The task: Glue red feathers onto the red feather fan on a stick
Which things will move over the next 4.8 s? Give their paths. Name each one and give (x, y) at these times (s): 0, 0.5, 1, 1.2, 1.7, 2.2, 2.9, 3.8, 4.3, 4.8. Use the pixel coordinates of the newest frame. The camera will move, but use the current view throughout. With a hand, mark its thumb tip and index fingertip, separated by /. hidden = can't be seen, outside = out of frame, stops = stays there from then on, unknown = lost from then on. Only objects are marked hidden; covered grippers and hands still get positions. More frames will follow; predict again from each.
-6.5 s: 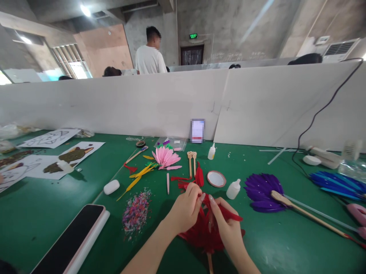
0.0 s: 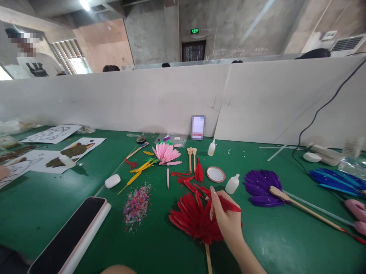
long red feather: (226, 204) (225, 203) (229, 202) (233, 201) (229, 199) (231, 200) (234, 200) (234, 200) stops
right hand: (211, 191)/(212, 204) (211, 192)/(211, 204) (213, 192)/(214, 205) (218, 191)/(217, 203) (218, 189)/(216, 202) (221, 191)/(220, 202) (224, 190)/(223, 201) (226, 191)/(225, 203) (227, 191)/(226, 201) (230, 190)/(225, 196)

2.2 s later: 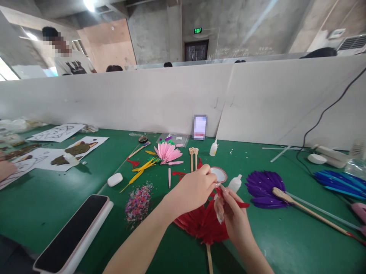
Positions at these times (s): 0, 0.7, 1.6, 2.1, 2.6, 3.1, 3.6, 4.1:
long red feather: (233, 200) (236, 200) (236, 200) (237, 200) (239, 200) stops
left hand: (216, 184)/(212, 190) (219, 187)/(213, 194) (223, 184)/(220, 194) (225, 186)/(220, 198) (227, 184)/(222, 195) (227, 186)/(221, 197) (226, 186)/(220, 194) (224, 184)/(219, 185)
right hand: (223, 191)/(222, 203) (226, 191)/(225, 201) (228, 192)/(227, 203) (229, 191)/(227, 201) (232, 190)/(227, 196) (233, 191)/(228, 196) (233, 191)/(227, 193) (234, 190)/(230, 196)

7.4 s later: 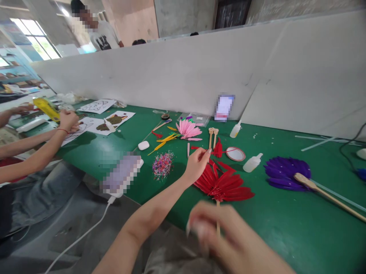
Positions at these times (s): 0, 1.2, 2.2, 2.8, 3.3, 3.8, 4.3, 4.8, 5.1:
long red feather: (213, 165) (243, 174) (244, 176) (245, 175) (246, 176) (242, 178) (242, 182) stops
left hand: (211, 151)/(207, 161) (221, 165)/(218, 168) (221, 167)/(218, 170) (220, 167)/(219, 170) (218, 166)/(218, 171) (219, 166)/(218, 170) (220, 168)/(220, 172) stops
right hand: (207, 223)/(203, 225) (233, 166)/(233, 182) (235, 165)/(231, 182) (236, 166)/(231, 182) (236, 166)/(231, 184) (232, 168)/(230, 185) (225, 172)/(228, 186) (230, 169)/(228, 186) (230, 169)/(227, 185)

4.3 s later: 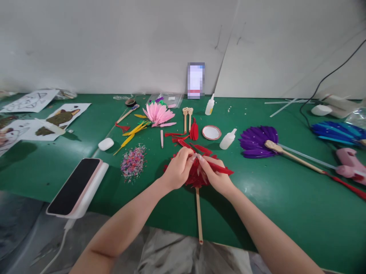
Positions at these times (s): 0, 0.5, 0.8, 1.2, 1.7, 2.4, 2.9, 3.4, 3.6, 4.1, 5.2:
left hand: (193, 157)/(195, 160) (193, 156)/(195, 163) (194, 155)/(195, 161) (193, 156)/(196, 158) (192, 157)/(196, 159) (107, 176)/(80, 165) (83, 188)/(40, 185) (90, 189)/(47, 187) (93, 188)/(55, 182) (88, 190)/(48, 183) (141, 171)/(138, 156)

